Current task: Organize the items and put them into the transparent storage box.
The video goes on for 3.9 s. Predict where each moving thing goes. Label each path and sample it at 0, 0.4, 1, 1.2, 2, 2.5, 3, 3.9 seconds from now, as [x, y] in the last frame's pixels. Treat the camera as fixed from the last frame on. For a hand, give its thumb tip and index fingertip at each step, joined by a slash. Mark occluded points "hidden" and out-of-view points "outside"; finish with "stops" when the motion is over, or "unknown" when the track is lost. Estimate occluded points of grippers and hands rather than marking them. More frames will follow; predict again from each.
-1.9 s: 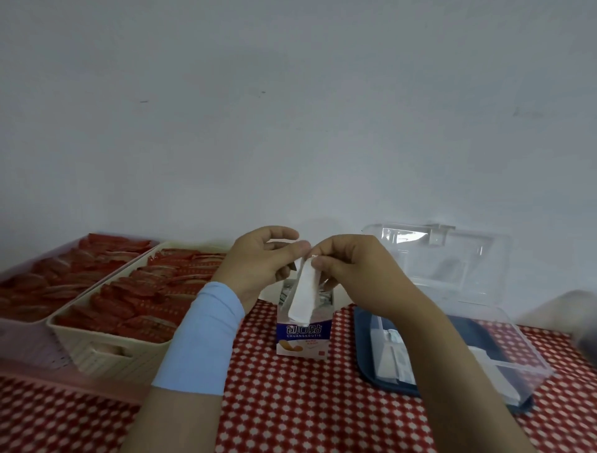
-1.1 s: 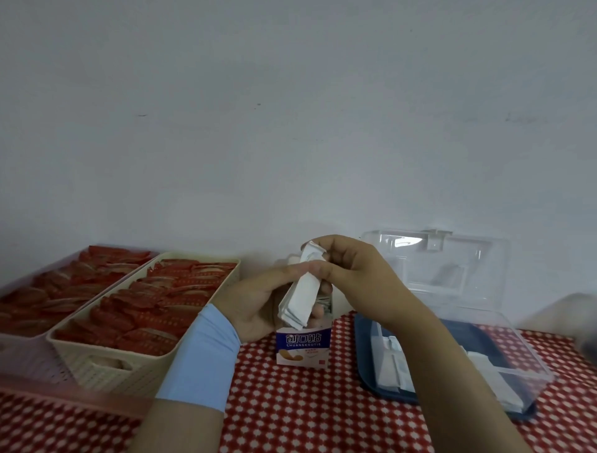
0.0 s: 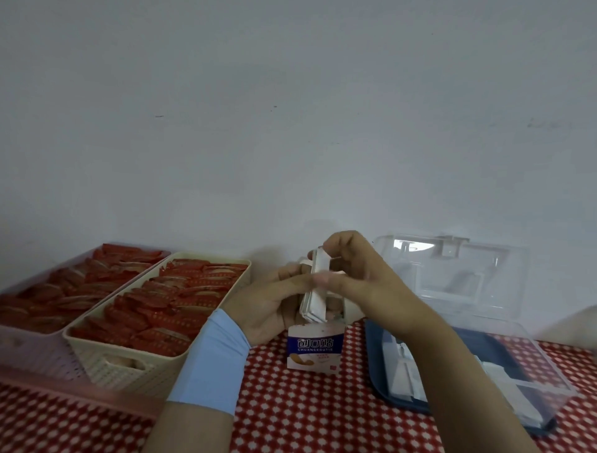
stack of plain white wrapped bandages: [316, 286] [329, 299] [426, 292] [436, 321] [400, 374] stops
left hand: [323, 275]/[335, 276] [330, 298]/[346, 292] [383, 319]/[382, 331] [398, 322]/[389, 345] [395, 331]/[396, 330] [340, 283]/[352, 285] [306, 299]/[313, 283] [322, 256]/[326, 260]
right hand: [311, 279]/[319, 254] [342, 272]/[332, 274] [434, 275]/[429, 282] [440, 301]/[435, 304] [397, 342]/[407, 337] [406, 273]/[403, 281] [325, 301]/[325, 301] [355, 257]/[348, 262]

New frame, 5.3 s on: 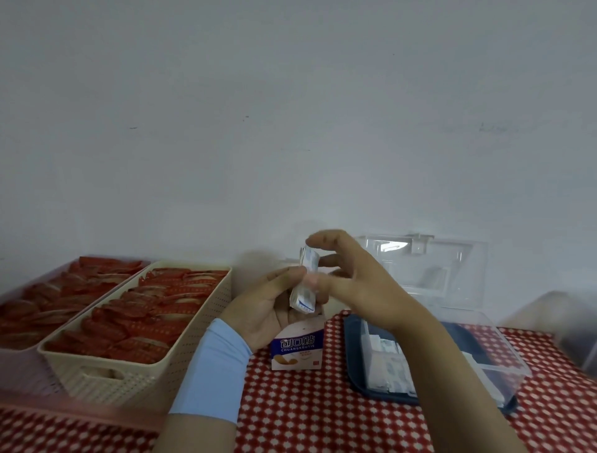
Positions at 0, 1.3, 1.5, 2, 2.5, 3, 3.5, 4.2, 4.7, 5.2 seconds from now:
stack of pale-printed wrapped bandages: [305, 279] [407, 331] [400, 350] [394, 368] stops
stack of pale-printed wrapped bandages: hidden hidden hidden hidden hidden hidden hidden [301, 300] [291, 291] [292, 268]
left hand: [305, 268]/[326, 270] [417, 351]/[405, 337] [400, 390]/[370, 363] [390, 369]/[371, 364] [381, 313]/[383, 309] [281, 297]/[290, 296] [276, 299]/[286, 291] [296, 292]/[296, 298] [291, 283]/[292, 285] [291, 266]/[298, 262]
right hand: [300, 279]/[306, 242] [412, 306]/[414, 318] [400, 326]/[404, 337] [394, 340]/[402, 335] [394, 297]/[394, 302] [306, 295]/[295, 298] [289, 312]/[287, 311] [304, 278]/[300, 281] [310, 295]/[302, 288] [298, 274]/[297, 258]

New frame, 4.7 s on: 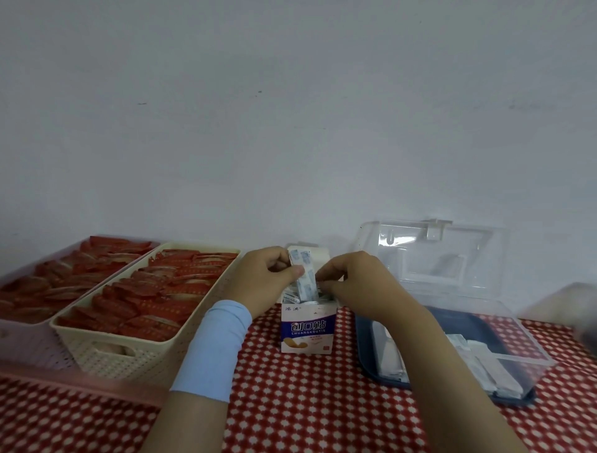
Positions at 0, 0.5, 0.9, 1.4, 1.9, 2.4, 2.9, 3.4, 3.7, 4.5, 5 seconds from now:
stack of pale-printed wrapped bandages: [304, 274] [307, 249] [299, 245] [330, 264] [429, 309] [479, 292] [439, 340] [435, 359] [440, 361] [442, 365] hidden
left hand: [303, 266]/[304, 268] [304, 248]/[311, 244] [298, 239]/[306, 242] [330, 254]/[346, 260] [418, 301]/[420, 300] [438, 303]/[432, 297] [422, 365]/[399, 366] [420, 360]/[395, 369] [418, 360]/[395, 366] [378, 273]/[394, 276] [297, 283]/[307, 276]
right hand: [323, 279]/[314, 272] [312, 256]/[311, 240] [308, 254]/[320, 242] [313, 306]/[338, 279] [419, 278]/[411, 282] [475, 268]/[470, 280] [436, 323]/[427, 323] [426, 336]/[427, 323] [424, 334]/[432, 320] [415, 268]/[410, 279] [319, 282]/[311, 283]

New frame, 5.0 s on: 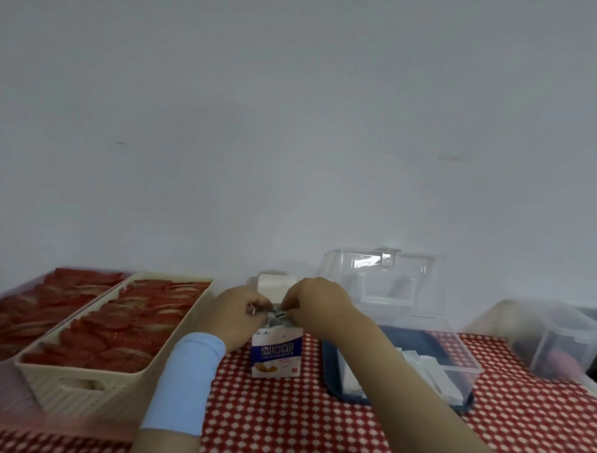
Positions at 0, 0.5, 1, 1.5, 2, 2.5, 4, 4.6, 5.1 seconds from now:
stack of blue-and-white wrapped bandages: hidden hidden [278, 317] [288, 308] [284, 300] [285, 287] [312, 303] [405, 292] [409, 355]
left hand: [267, 309]/[275, 303] [269, 310]/[276, 298] [275, 308]/[281, 298] [278, 303]/[279, 304] [288, 290]/[284, 293] [283, 280]/[299, 281] [311, 298]/[325, 297] [398, 307]/[402, 317] [409, 379]/[377, 380]
right hand: [286, 308]/[280, 309] [287, 307]/[280, 308] [286, 310]/[290, 309] [293, 288]/[289, 289] [290, 283]/[284, 282] [294, 266]/[284, 252] [320, 284]/[316, 290] [413, 280]/[409, 284] [405, 336]/[410, 340]

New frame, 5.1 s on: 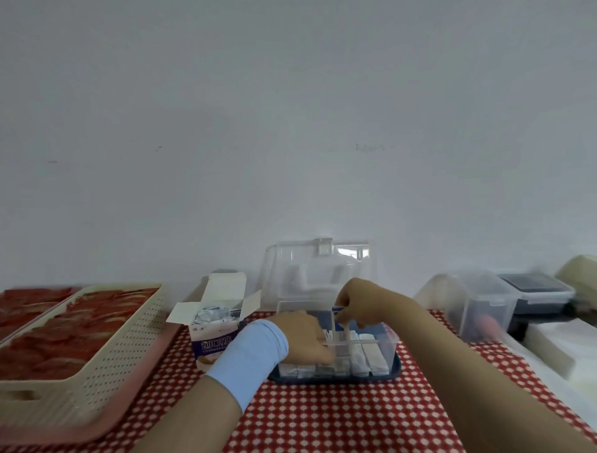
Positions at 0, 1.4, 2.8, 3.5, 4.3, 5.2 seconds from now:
stack of blue-and-white wrapped bandages: [341, 334] [341, 349] stops
thick stack of white wrapped bandages: hidden hidden [216, 303] [212, 299] [212, 285] [204, 287]
left hand: [333, 355]/[305, 360] [220, 277]/[230, 277] [206, 296]/[210, 289] [217, 302]/[211, 287] [204, 268]/[225, 274] [200, 271]/[223, 271]
right hand: [338, 318]/[343, 320] [260, 278]/[255, 280] [224, 286]/[212, 283] [220, 287]/[213, 289] [223, 264]/[214, 254] [181, 298]/[196, 262]

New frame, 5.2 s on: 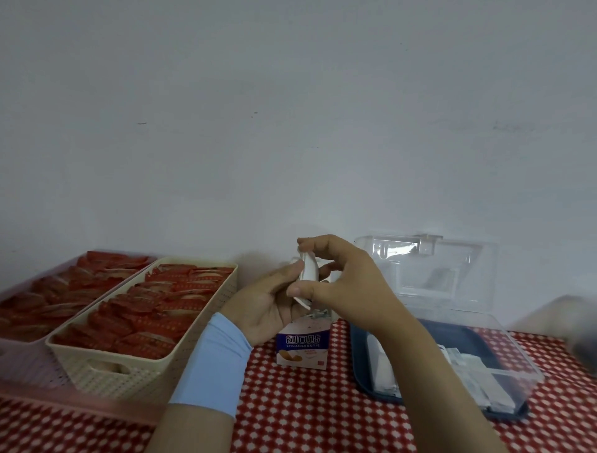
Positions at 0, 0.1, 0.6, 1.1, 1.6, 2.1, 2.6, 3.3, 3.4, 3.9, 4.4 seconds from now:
thick stack of white wrapped bandages: [307, 277] [307, 269] [295, 249] [312, 269] [365, 314] [423, 326] [462, 345] [478, 316] [478, 316] [473, 351] [469, 371]
left hand: [302, 259]/[324, 261] [306, 257]/[324, 260] [298, 243]/[308, 245] [314, 262]/[330, 263] [375, 306]/[399, 301] [422, 303]/[441, 306] [471, 321]/[487, 320] [472, 319]/[471, 312] [473, 319]/[471, 311] [459, 353]/[438, 366] [460, 385]/[440, 387]
right hand: [286, 288]/[298, 247] [287, 297]/[305, 242] [303, 263]/[304, 257] [333, 243]/[324, 234] [381, 276]/[362, 276] [420, 408]/[441, 339] [487, 307]/[460, 277] [492, 291]/[483, 294] [491, 294]/[482, 294] [471, 331]/[465, 326] [463, 347]/[460, 342]

